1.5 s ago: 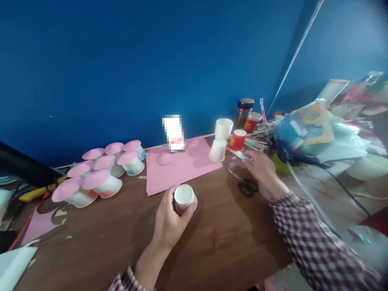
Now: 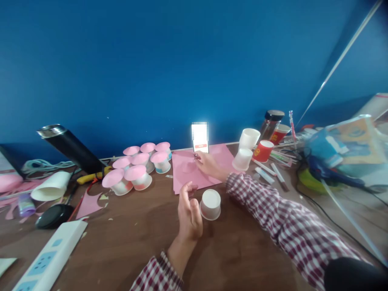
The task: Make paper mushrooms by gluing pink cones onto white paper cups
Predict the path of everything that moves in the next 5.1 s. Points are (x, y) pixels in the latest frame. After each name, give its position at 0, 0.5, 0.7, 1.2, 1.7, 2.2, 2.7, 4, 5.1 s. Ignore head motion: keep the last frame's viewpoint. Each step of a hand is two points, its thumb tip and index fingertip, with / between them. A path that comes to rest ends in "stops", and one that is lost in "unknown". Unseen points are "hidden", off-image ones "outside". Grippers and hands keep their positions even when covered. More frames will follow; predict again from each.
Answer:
pink paper cone: (188, 167) (188, 167) (188, 168) (192, 168) (210, 189) (209, 187) (212, 197) (214, 199) (216, 199)
left hand: (192, 199)/(192, 184) (193, 196)/(193, 184) (195, 195)/(196, 185) (196, 194)/(196, 186) (194, 185)/(194, 180) (204, 187)/(196, 179) (209, 190)/(198, 187) (216, 196)/(207, 192) (220, 200)/(212, 191)
right hand: (195, 159)/(192, 154) (190, 166)/(186, 158) (193, 165)/(190, 157) (196, 170)/(192, 159) (213, 181)/(200, 160) (220, 186)/(216, 177) (219, 186)/(218, 183) (221, 189)/(217, 184) (225, 194)/(219, 186)

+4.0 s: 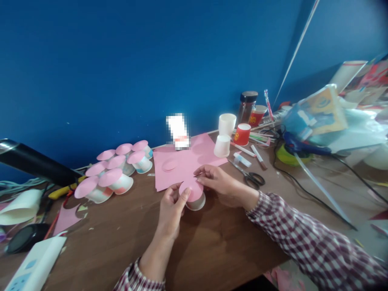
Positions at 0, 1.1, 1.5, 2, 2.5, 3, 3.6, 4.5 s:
left hand: (190, 188)/(185, 185) (195, 191)/(190, 183) (196, 191)/(190, 183) (200, 205)/(191, 184) (201, 203)/(193, 188) (200, 203)/(192, 189) (201, 202)/(192, 187) (201, 203)/(191, 186)
right hand: (197, 179)/(194, 175) (200, 184)/(196, 177) (198, 186)/(196, 179) (199, 186)/(196, 178) (198, 186)/(195, 178) (200, 189)/(196, 178) (200, 190)/(196, 179) (199, 183)/(197, 179)

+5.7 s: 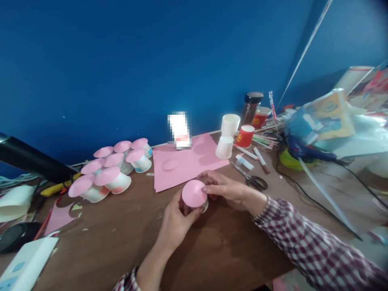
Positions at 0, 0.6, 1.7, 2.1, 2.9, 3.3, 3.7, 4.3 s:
white paper cup: (198, 206) (198, 207) (187, 202) (183, 179) (138, 182) (136, 180) stops
pink paper cone: (195, 193) (194, 194) (184, 188) (179, 166) (131, 172) stops
left hand: (202, 206)/(192, 187) (202, 206)/(192, 187) (194, 199)/(184, 192) (190, 198)/(181, 193) (209, 221)/(205, 217) (209, 219)/(203, 219) (209, 220)/(204, 218) (208, 219)/(206, 215)
right hand: (202, 189)/(198, 180) (203, 191)/(198, 181) (194, 209)/(189, 181) (185, 185)/(184, 168) (140, 187)/(145, 171) (140, 184)/(146, 173) (144, 182)/(148, 171) (171, 170)/(170, 160)

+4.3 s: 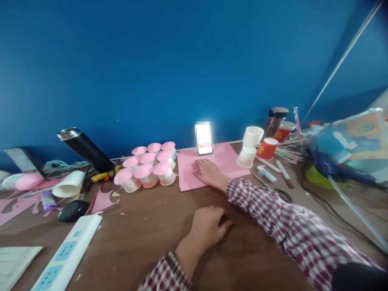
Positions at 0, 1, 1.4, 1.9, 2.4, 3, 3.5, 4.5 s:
pink paper cone: (194, 168) (207, 162) (223, 191) (223, 191) (218, 192) (220, 186) (220, 184) (191, 169)
left hand: (231, 223)/(228, 219) (230, 221)/(228, 219) (217, 194)/(207, 185) (217, 192)/(220, 190) (215, 192)/(217, 186) (213, 189)/(212, 182) stops
right hand: (195, 173)/(195, 163) (211, 158)/(210, 161) (226, 187)/(229, 192) (227, 191)/(223, 191) (224, 194)/(220, 193) (226, 187)/(225, 189) (226, 187)/(225, 186) (198, 172)/(196, 171)

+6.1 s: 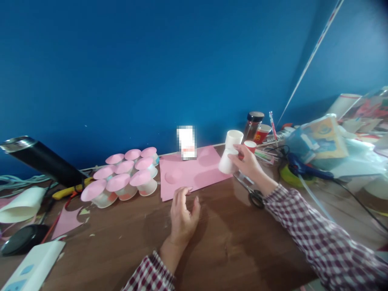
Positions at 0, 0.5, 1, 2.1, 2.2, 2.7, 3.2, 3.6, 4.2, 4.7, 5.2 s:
white and blue glue tube: (248, 176) (248, 176) (248, 176) (248, 176) (248, 176) (248, 176) (247, 173) (247, 172) (226, 193) (225, 188) (225, 188)
white paper cup: (228, 160) (204, 179) (219, 189) (212, 211) (212, 211) (210, 210) (207, 207) stops
white paper cup: hidden (194, 195) (189, 186) (213, 164) (219, 163) stops
left hand: (194, 198)/(192, 189) (194, 193)/(186, 183) (185, 189)/(179, 184) (183, 189)/(184, 182) (188, 193)/(187, 182) (216, 219)/(207, 191) (213, 215)/(204, 190) (212, 214)/(203, 189) (212, 214)/(205, 191) (210, 212)/(205, 192) (212, 212)/(202, 193)
right hand: (230, 156)/(233, 145) (212, 171)/(211, 164) (222, 185)/(223, 170) (212, 173)/(217, 157) (217, 170)/(222, 156) (218, 170)/(232, 151) (246, 173)/(246, 171) (250, 177)/(248, 169) (223, 184)/(222, 193) (225, 188)/(223, 187) (227, 185)/(223, 188)

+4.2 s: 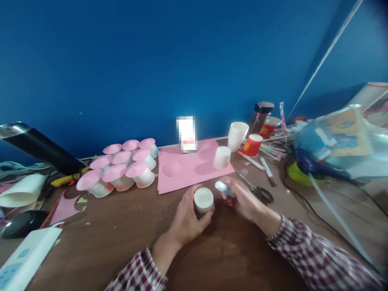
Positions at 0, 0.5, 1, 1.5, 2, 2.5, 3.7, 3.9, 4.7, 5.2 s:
right hand: (222, 180)/(221, 189) (224, 185)/(223, 183) (227, 181)/(222, 184) (228, 179)/(225, 187) (229, 183)/(225, 185) (227, 191)/(222, 187) stops

